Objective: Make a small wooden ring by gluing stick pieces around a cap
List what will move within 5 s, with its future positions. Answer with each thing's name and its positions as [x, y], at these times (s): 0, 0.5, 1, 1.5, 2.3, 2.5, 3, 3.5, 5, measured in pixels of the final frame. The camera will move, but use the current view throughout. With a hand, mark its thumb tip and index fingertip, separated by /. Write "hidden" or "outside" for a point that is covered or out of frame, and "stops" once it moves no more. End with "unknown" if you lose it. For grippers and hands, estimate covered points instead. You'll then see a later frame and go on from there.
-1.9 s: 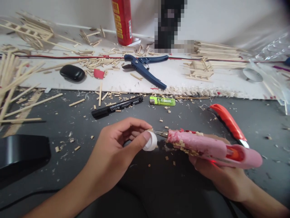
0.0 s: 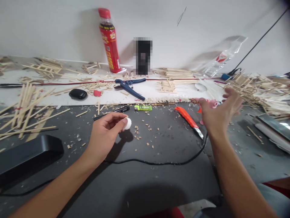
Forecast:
white plastic bottle cap: [127, 124] [129, 126] [131, 127] [135, 137] [136, 137] [136, 138] stops
tiny wooden stick piece: hidden hidden [149, 127] [147, 126] [141, 131] [139, 133] stops
left hand: [127, 120]/[127, 119] [130, 121]/[129, 121] [131, 123]/[130, 123] [131, 130]/[133, 128] [130, 130]/[134, 132] [131, 134]/[134, 134] [129, 134]/[134, 132] [129, 135]/[135, 134] [133, 134]/[137, 133]
right hand: [201, 100]/[223, 90] [149, 123]/[148, 126] [149, 124]/[149, 127] [143, 131]/[150, 125] [139, 136]/[142, 130] [138, 136]/[140, 133] [138, 140]/[140, 135] [138, 141]/[140, 136] [136, 136]/[141, 137]

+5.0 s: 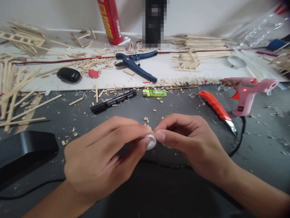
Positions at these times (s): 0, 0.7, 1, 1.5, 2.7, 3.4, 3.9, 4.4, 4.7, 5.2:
white plastic bottle cap: [150, 142] [151, 142] [150, 143] [151, 143] [149, 139] [140, 129] [146, 134] [149, 138] [149, 137] [147, 132]
pink hot glue gun: [248, 90] [248, 90] [248, 90] [248, 90] [248, 90] [248, 90] [251, 88] [255, 86] [258, 89] [220, 129]
left hand: [143, 133]/[150, 132] [142, 135]/[151, 135] [144, 134]/[152, 134] [144, 136]/[152, 138] [142, 129]/[148, 124] [133, 121]/[136, 116] [141, 125]/[144, 121] [143, 128]/[148, 128] [141, 128]/[147, 126] [142, 123]/[145, 119]
right hand: [150, 137]/[156, 138] [149, 137]/[157, 139] [150, 138]/[156, 140] [150, 144]/[157, 141] [154, 151]/[157, 151] unknown

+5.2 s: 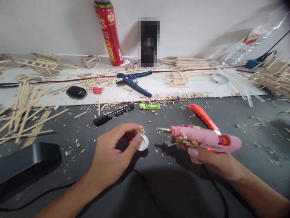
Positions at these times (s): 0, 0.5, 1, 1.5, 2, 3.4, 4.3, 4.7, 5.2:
white plastic bottle cap: [143, 142] [146, 144] [147, 147] [147, 147] [148, 148] [134, 131] [134, 129] [68, 103] [79, 123]
pink hot glue gun: [204, 139] [197, 147] [196, 149] [197, 149] [194, 146] [235, 107] stops
left hand: [138, 135]/[141, 131] [142, 137]/[146, 136] [143, 140]/[147, 139] [143, 139]/[147, 139] [145, 141]/[147, 141] [134, 124]/[133, 124] [131, 122]/[130, 121] [73, 101]/[74, 96] [74, 113]/[75, 115]
right hand: [185, 150]/[178, 146] [178, 153]/[179, 156] [182, 155]/[167, 159] [182, 156]/[188, 158] [179, 152]/[167, 154] [250, 99]/[274, 90] [153, 124]/[151, 130] [155, 124]/[149, 127] [155, 130]/[146, 135]

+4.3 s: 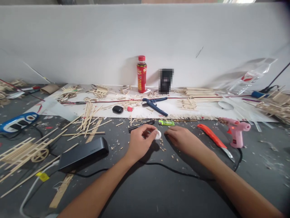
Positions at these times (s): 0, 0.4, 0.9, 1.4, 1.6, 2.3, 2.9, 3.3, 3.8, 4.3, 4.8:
white plastic bottle cap: [158, 134] [124, 115] [132, 125] [161, 133] [173, 139] [176, 150] [179, 152] stops
tiny wooden stick piece: hidden hidden hidden [178, 132] [183, 134] [185, 144] [182, 147] [181, 148] stops
left hand: [157, 130]/[154, 129] [128, 113]/[125, 111] [132, 120]/[128, 121] [160, 127]/[158, 128] [172, 134]/[170, 136] [173, 144]/[175, 143] [177, 146]/[180, 148] [180, 147]/[180, 149] [177, 147]/[177, 148] stops
right hand: [170, 135]/[168, 139] [172, 134]/[166, 137] [172, 137]/[166, 140] [179, 130]/[176, 129] [186, 132]/[182, 131] [185, 142]/[184, 142] [182, 146]/[181, 145] [181, 148]/[179, 144] [181, 147]/[179, 142] [180, 148]/[182, 150] [178, 149]/[182, 149]

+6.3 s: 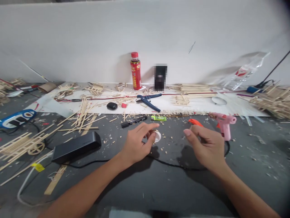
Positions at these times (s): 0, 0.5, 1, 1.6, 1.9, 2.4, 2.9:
white plastic bottle cap: [157, 136] [153, 131] [154, 132] [151, 131] [152, 131] [157, 134] [158, 136]
pink hot glue gun: [225, 122] [225, 122] [231, 121] [200, 127] [185, 137] stops
left hand: [155, 133]/[160, 128] [153, 126]/[155, 124] [153, 127]/[155, 125] [153, 126]/[151, 123] [152, 127]/[151, 126] [157, 132]/[158, 130] [157, 133]/[159, 132]
right hand: [184, 130]/[195, 146] [219, 125]/[222, 128] [216, 124]/[221, 133] [189, 128]/[188, 132] [175, 141]/[177, 146] [176, 145]/[180, 149] [177, 145]/[177, 149]

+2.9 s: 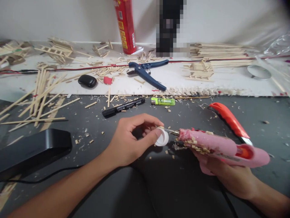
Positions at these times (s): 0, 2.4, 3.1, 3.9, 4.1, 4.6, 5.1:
white plastic bottle cap: [162, 137] [145, 121] [142, 110] [157, 146] [163, 160] [163, 163] [162, 154]
pink hot glue gun: [220, 148] [262, 109] [279, 109] stops
tiny wooden stick piece: hidden hidden hidden [186, 137] [191, 146] [185, 144] [174, 147]
left hand: [161, 132]/[163, 129] [144, 114]/[142, 112] [141, 106]/[138, 101] [152, 136]/[156, 134] [157, 145]/[162, 144] [155, 146]/[161, 147] [157, 141]/[160, 144]
right hand: [195, 154]/[192, 157] outside [150, 128]/[149, 132] [184, 138]/[181, 138] [191, 144]/[186, 142] [183, 143]/[183, 138] [174, 150]/[178, 141]

